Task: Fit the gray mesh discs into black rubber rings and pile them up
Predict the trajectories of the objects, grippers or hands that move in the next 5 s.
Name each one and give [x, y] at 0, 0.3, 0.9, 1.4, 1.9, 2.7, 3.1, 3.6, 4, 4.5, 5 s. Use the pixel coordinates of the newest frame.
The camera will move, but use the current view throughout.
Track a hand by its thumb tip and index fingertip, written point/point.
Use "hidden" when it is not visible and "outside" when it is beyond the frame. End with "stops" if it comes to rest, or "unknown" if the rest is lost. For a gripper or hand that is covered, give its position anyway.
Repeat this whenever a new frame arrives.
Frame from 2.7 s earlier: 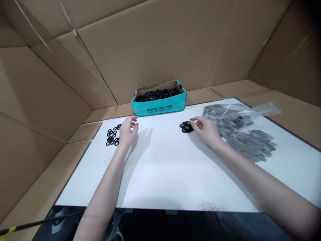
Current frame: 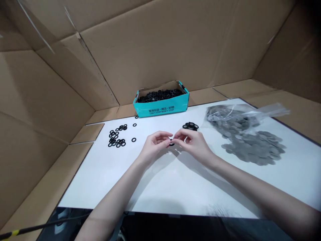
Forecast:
black rubber ring: [172, 143] [176, 145] [176, 147] [174, 145] stops
gray mesh disc: [172, 141] [175, 144] [176, 147] [174, 145] stops
left hand: [173, 141]/[172, 137] [176, 143]/[174, 138] [177, 144]/[176, 139] [174, 143]/[174, 138] [172, 143]/[175, 137] [172, 144]/[175, 140] [172, 145]/[174, 141] [172, 146]/[176, 143] [171, 145]/[175, 141] [173, 147]/[176, 144] [174, 147]/[175, 144]
right hand: [172, 139]/[175, 142] [174, 141]/[179, 145] [174, 143]/[179, 146] [175, 144]/[176, 149] [176, 144]/[177, 148] [177, 145]/[178, 150] [177, 145]/[179, 149] [177, 146]/[180, 150] [176, 146]/[175, 148] [177, 146]/[180, 150] [176, 145]/[176, 147]

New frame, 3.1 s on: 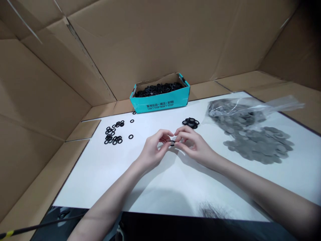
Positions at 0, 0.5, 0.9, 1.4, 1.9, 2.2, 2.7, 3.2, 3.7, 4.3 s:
left hand: [171, 142]/[173, 138] [170, 144]/[174, 141] [169, 143]/[174, 138] [171, 144]/[174, 141] [172, 144]/[174, 141] [172, 146]/[173, 143] stops

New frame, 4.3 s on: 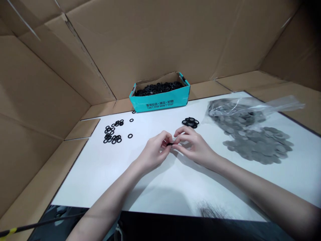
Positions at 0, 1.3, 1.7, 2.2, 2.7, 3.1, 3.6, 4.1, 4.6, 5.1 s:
black rubber ring: [170, 144] [172, 142] [173, 143] [173, 143] [173, 145] [177, 135] [191, 120] [190, 120] hidden hidden
gray mesh disc: [170, 144] [172, 142] [173, 143] [173, 143] [173, 145] [177, 135] [191, 120] [190, 120] hidden hidden
left hand: [170, 147]/[171, 145] [177, 148]/[175, 136] [178, 147]/[176, 140] [177, 147]/[179, 139] [178, 147]/[181, 139] [176, 146]/[175, 131] [144, 124]/[144, 115] [127, 129]/[126, 129] [133, 136]/[131, 134] [135, 136]/[133, 135]
right hand: [174, 144]/[175, 147] [172, 142]/[171, 145] [171, 142]/[173, 147] [171, 143]/[170, 144] [171, 145]/[171, 146] [176, 135]/[177, 137] [192, 118]/[192, 118] [202, 116]/[202, 125] [241, 137]/[240, 132] [237, 132]/[238, 130]

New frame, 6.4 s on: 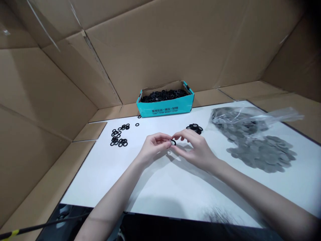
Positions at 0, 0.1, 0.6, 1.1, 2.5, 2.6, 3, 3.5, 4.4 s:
right hand: [174, 144]/[173, 141] [175, 144]/[175, 143] [175, 145]/[176, 147] [177, 144]/[178, 149] [178, 145]/[181, 149] [178, 144]/[180, 150] [178, 145]/[180, 150] [178, 144]/[176, 147] [177, 145]/[178, 150]

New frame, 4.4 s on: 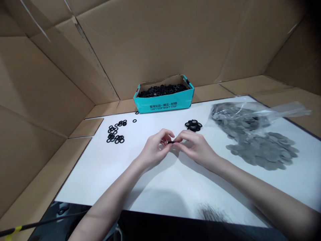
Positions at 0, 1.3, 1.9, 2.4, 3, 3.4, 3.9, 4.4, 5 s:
black rubber ring: [171, 143] [172, 142] [173, 144] [175, 143] [195, 120] [194, 121] [194, 123] hidden hidden
gray mesh disc: [171, 142] [172, 142] [173, 144] [175, 143] [195, 120] [194, 121] [194, 123] hidden hidden
left hand: [171, 145]/[173, 139] [174, 146]/[174, 138] [178, 146]/[178, 138] [172, 145]/[183, 137] [146, 125]/[147, 114] [133, 123]/[134, 116] [126, 132]/[125, 128] [120, 134]/[121, 130] [120, 135]/[122, 132]
right hand: [175, 142]/[176, 147] [176, 140]/[177, 145] [171, 143]/[170, 146] [172, 143]/[171, 145] [194, 120]/[195, 119] [196, 121]/[194, 122] [210, 118]/[212, 128] [254, 137]/[253, 134] [249, 137]/[247, 134]

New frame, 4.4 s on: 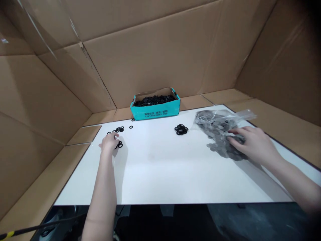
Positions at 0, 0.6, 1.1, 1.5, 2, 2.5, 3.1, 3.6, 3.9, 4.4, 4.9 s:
black rubber ring: hidden hidden hidden [122, 136] [157, 139] [164, 143] stops
gray mesh disc: hidden [225, 136] [229, 129] [214, 125] [162, 135] [164, 139] stops
left hand: [118, 140]/[119, 136] [118, 141]/[119, 138] [120, 144]/[121, 138] [124, 135]/[123, 134] [158, 137]/[157, 135] [167, 142]/[164, 137] [165, 141]/[164, 136] [165, 142]/[162, 140] [164, 142]/[163, 141] stops
right hand: [229, 137]/[228, 135] [225, 138]/[224, 135] [230, 131]/[229, 132] [215, 126]/[215, 127] [163, 135]/[162, 138] [166, 139]/[165, 141] [167, 142]/[168, 144] stops

